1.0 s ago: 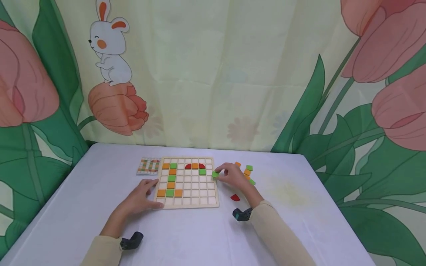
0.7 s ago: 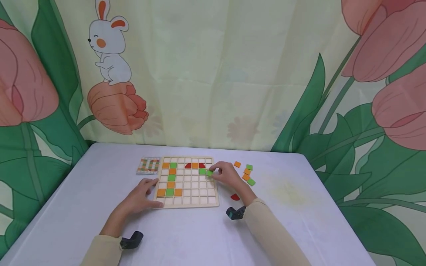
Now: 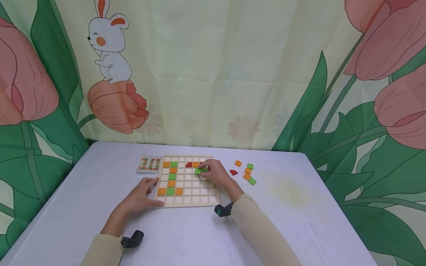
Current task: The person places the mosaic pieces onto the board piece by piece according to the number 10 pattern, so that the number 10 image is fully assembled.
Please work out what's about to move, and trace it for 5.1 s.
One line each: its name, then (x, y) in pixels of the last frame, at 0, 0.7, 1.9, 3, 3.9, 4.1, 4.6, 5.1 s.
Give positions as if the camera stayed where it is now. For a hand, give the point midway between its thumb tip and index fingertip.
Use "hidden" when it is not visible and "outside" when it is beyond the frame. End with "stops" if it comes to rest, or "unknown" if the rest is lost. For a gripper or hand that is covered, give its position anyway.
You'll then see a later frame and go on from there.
green square tile: (198, 171) (190, 172) stops
right hand: (199, 172) (192, 172) (192, 172) (217, 177) (242, 175) (245, 176) (248, 177) (244, 177)

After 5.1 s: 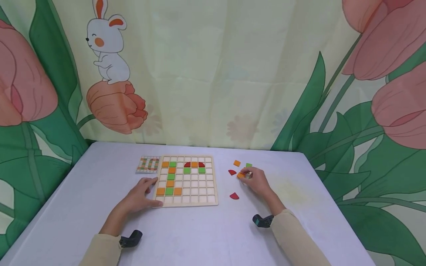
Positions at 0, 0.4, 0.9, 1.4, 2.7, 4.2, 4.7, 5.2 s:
orange square tile: (240, 176) (231, 174) (218, 175) (208, 176) (202, 177) stops
right hand: (242, 176) (232, 175) (220, 175) (210, 177) (209, 178) (246, 173) (248, 172) (245, 174)

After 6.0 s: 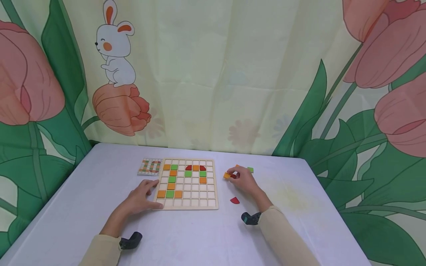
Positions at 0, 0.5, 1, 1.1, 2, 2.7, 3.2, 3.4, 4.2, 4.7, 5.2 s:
orange square tile: (227, 176) (213, 177) (201, 178) (199, 178) (188, 180) stops
right hand: (229, 177) (214, 177) (203, 179) (200, 181) (191, 182) (196, 180) (211, 181) (217, 181) (245, 185) (254, 188) (252, 187)

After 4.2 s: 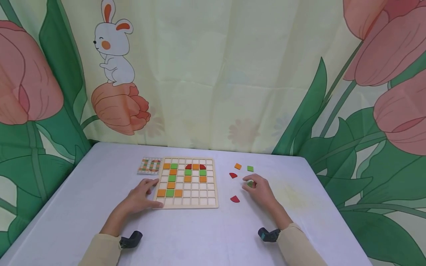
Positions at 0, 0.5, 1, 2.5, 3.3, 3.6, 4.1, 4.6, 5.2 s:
green square tile: (250, 183) (252, 184) (249, 185) (207, 186) (203, 186) stops
right hand: (245, 184) (253, 187) (251, 185) (210, 187) (206, 188) (206, 188) (210, 184) (221, 182) (235, 178)

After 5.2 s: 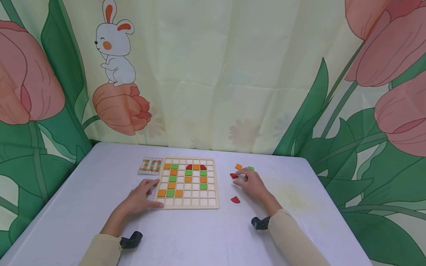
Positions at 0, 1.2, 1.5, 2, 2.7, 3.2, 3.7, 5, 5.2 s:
green square tile: (251, 168) (247, 175) (243, 177) (231, 178) (207, 184) (192, 186) (188, 186) stops
right hand: (236, 179) (247, 176) (243, 177) (231, 178) (207, 184) (192, 189) (188, 189) (231, 178) (236, 177)

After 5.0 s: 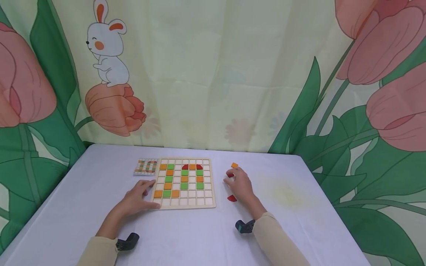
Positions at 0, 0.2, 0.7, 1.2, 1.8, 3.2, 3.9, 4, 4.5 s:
red quarter-circle tile: (230, 174) (230, 174) (228, 175) (227, 177) (222, 179) (184, 193) stops
right hand: (227, 177) (232, 176) (231, 177) (228, 178) (224, 181) (185, 196) (188, 194) (192, 192) (214, 181)

